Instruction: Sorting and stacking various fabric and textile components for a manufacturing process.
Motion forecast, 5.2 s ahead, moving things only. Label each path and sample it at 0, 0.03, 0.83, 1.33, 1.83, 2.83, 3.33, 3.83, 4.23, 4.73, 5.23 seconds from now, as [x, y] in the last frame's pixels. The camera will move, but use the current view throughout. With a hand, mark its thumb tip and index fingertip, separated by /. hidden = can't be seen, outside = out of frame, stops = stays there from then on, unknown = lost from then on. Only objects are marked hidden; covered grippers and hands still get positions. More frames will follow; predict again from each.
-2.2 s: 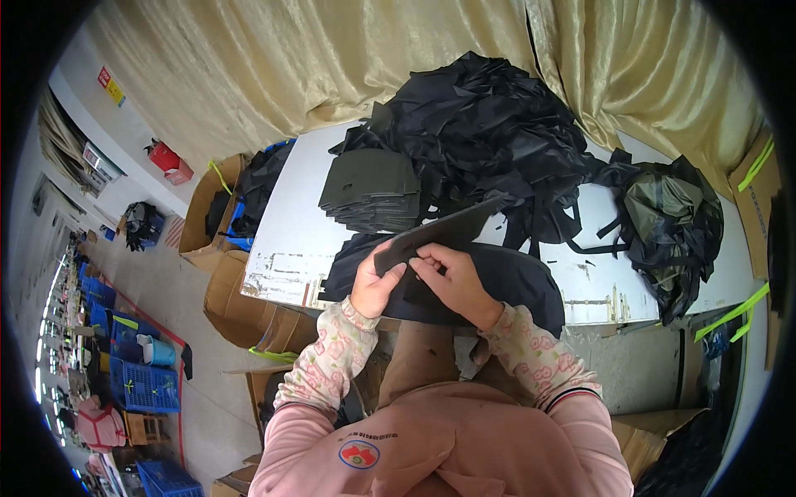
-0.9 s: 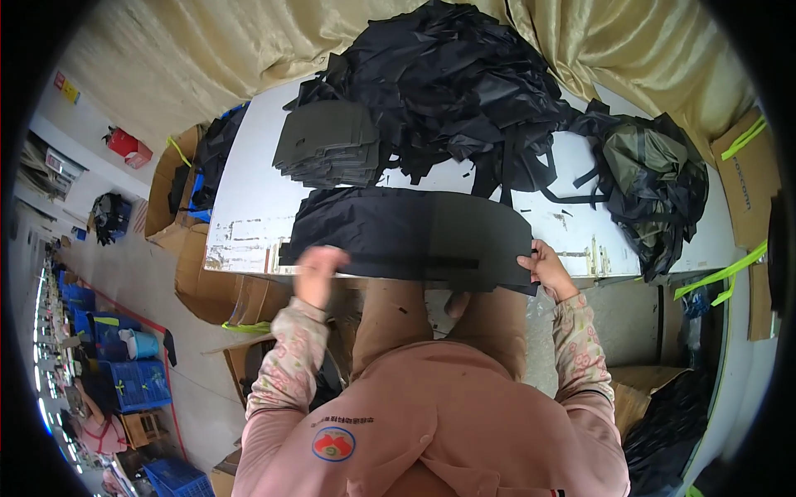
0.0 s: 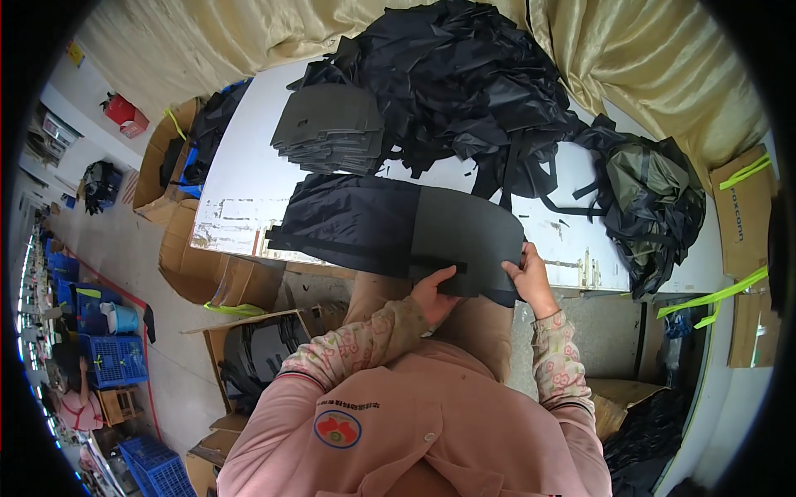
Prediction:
dark grey slotted panel: [466, 240] [466, 239] [477, 233] [494, 253] [494, 253] [494, 253] [494, 253] [494, 253] [494, 253] hidden hidden
black fabric piece with strap: hidden hidden [480, 144] [474, 89] [450, 142] [483, 161] [359, 182] [328, 213] [362, 185] [407, 230] [396, 227]
left hand: [453, 266]/[460, 264] [453, 266]/[460, 263] [449, 311]/[470, 276] [462, 243]/[470, 210] [434, 138]/[437, 127] [392, 203]/[391, 187] [285, 218]/[296, 201] [261, 209]/[271, 193] [252, 204]/[252, 195] [302, 241]/[310, 232] [277, 247]/[279, 238]
right hand: [506, 265]/[514, 251] [505, 265]/[514, 252] [469, 183]/[467, 174] [501, 66]/[499, 52] [466, 206]/[458, 186] [613, 45]/[597, 30] [515, 247]/[512, 224] [396, 207]/[391, 193] [520, 170]/[508, 162] [508, 289]/[505, 270] [473, 311]/[465, 267]

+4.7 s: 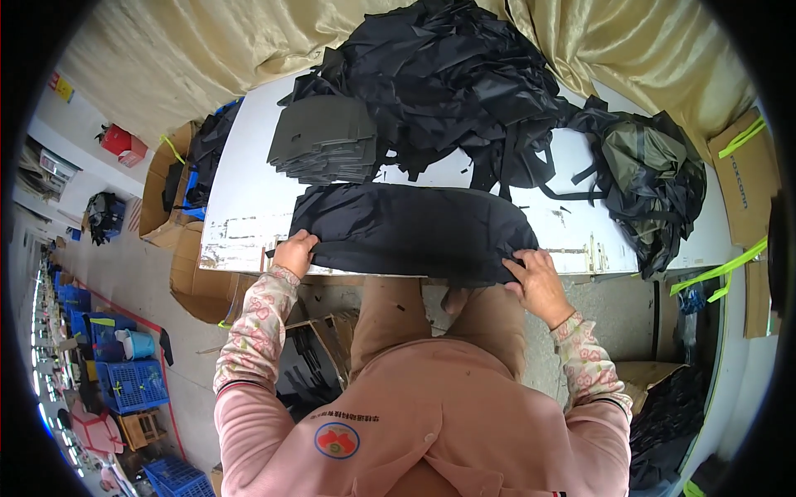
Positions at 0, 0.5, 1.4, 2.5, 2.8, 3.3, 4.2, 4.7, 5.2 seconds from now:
black fabric piece with strap: [410, 232] [400, 230] [373, 224] stops
dark grey slotted panel: [322, 122] [322, 122] [324, 123] [404, 186] [454, 231] [472, 235] stops
left hand: [309, 252]/[316, 243] [285, 260]/[286, 251] [301, 167]/[297, 146] [337, 233]/[337, 180] [256, 223]/[251, 215] [387, 279]/[405, 292] [453, 267]/[458, 265] [455, 285]/[468, 298] [457, 299]/[473, 273]
right hand: [516, 282]/[511, 263] [484, 307]/[472, 264] [385, 227]/[381, 222] [469, 212]/[465, 205] [505, 259]/[511, 259] [521, 261]/[526, 262] [516, 266]/[525, 266] [520, 260]/[530, 262] [513, 268]/[524, 268]

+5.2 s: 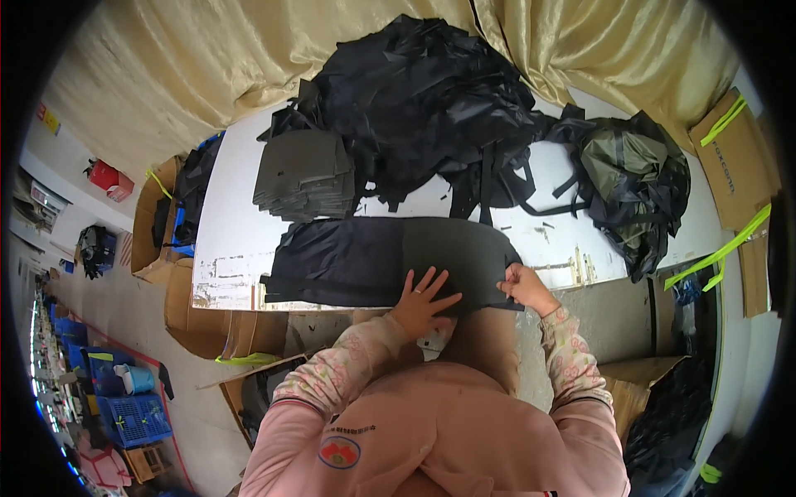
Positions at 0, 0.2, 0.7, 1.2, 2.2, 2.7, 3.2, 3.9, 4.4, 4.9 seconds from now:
dark grey slotted panel: [456, 261] [454, 259] [449, 261] [450, 254] [441, 284] stops
black fabric piece with strap: hidden hidden hidden hidden [435, 185] [423, 206] [424, 212] [540, 183] [397, 233] [389, 253]
left hand: [445, 323]/[459, 296] [439, 315]/[452, 296] [438, 314]/[452, 301] [437, 308]/[449, 294] [396, 230]/[406, 213] [397, 227]/[409, 221] [415, 222]/[410, 212] [419, 263]/[431, 236] [256, 249]/[249, 244] [253, 263]/[252, 251]
right hand: [499, 286]/[510, 285] [501, 272]/[510, 269] [457, 283]/[462, 277] [463, 259]/[467, 255] [442, 208]/[425, 190] [476, 234]/[455, 220] [450, 257]/[440, 173] unknown

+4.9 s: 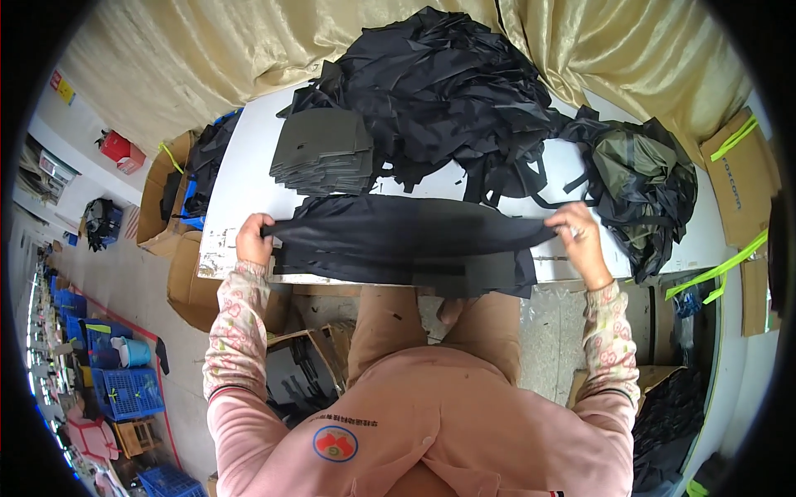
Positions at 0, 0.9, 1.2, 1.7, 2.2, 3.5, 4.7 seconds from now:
black fabric piece with strap: [408, 229] [409, 241] [396, 239] [372, 231] stops
dark grey slotted panel: [323, 133] [323, 133] [323, 133] [323, 133] [325, 134] [464, 245] [468, 245]
left hand: [267, 235]/[268, 222] [309, 264]/[305, 249] [286, 256]/[287, 250] [328, 175]/[316, 156] [298, 173]/[303, 155] [253, 241]/[249, 231] [452, 274]/[461, 270]
right hand: [563, 231]/[554, 224] [467, 306]/[459, 269] [462, 314]/[455, 272] [374, 244]/[366, 225] [386, 236]/[385, 234] [502, 265]/[507, 257] [504, 267]/[513, 255]

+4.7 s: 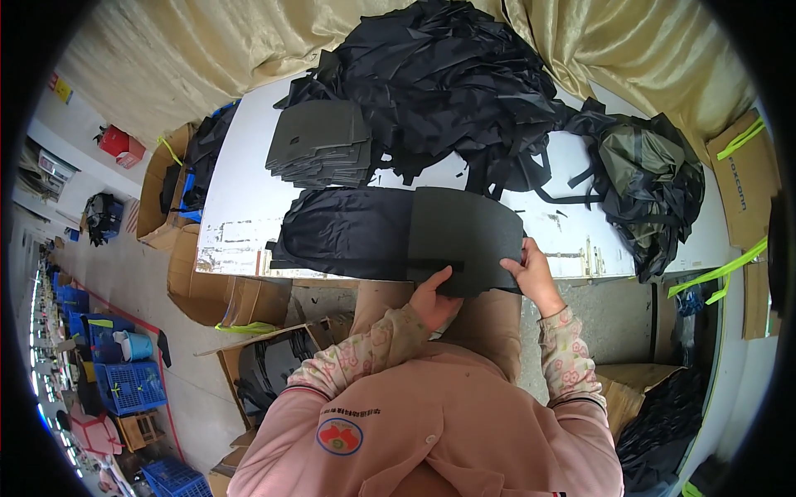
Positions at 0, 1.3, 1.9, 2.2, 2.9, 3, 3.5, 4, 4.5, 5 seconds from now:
black fabric piece with strap: hidden [483, 97] [412, 139] [361, 173] outside outside [396, 81] [395, 232] [399, 236] [344, 224]
left hand: [449, 269]/[458, 265] [450, 281]/[453, 243] [416, 166]/[415, 147] [446, 182]/[443, 154] [468, 183]/[440, 129] [462, 172]/[433, 120] [338, 189]/[332, 173] [272, 251]/[279, 235] [299, 263]/[305, 238] [382, 270]/[394, 246]
right hand: [503, 262]/[512, 249] [509, 97]/[508, 85] [506, 149]/[515, 113] [430, 169]/[390, 119] unknown

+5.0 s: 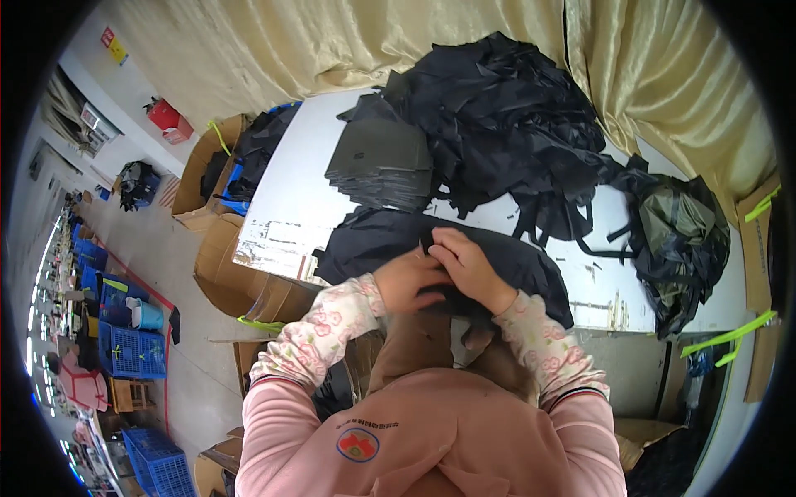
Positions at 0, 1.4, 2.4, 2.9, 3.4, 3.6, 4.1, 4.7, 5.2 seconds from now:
black fabric piece with strap: [429, 255] [443, 273] stops
dark grey slotted panel: [379, 148] [397, 145] [425, 178] [445, 189] [491, 266] [510, 281] stops
left hand: [431, 297]/[446, 276] [362, 192]/[364, 164] [378, 217]/[386, 188] [372, 230]/[405, 198] [317, 230]/[311, 215] [299, 246]/[293, 239] [478, 322]/[494, 330] [490, 308]/[498, 306] [485, 341]/[494, 351]
right hand: [440, 253]/[437, 241] [397, 209]/[400, 193] [395, 228]/[398, 237] [471, 237]/[455, 220] [529, 296]/[533, 283] [541, 306]/[549, 294] [551, 305]/[553, 293] [542, 309]/[553, 292] [548, 303]/[558, 287]

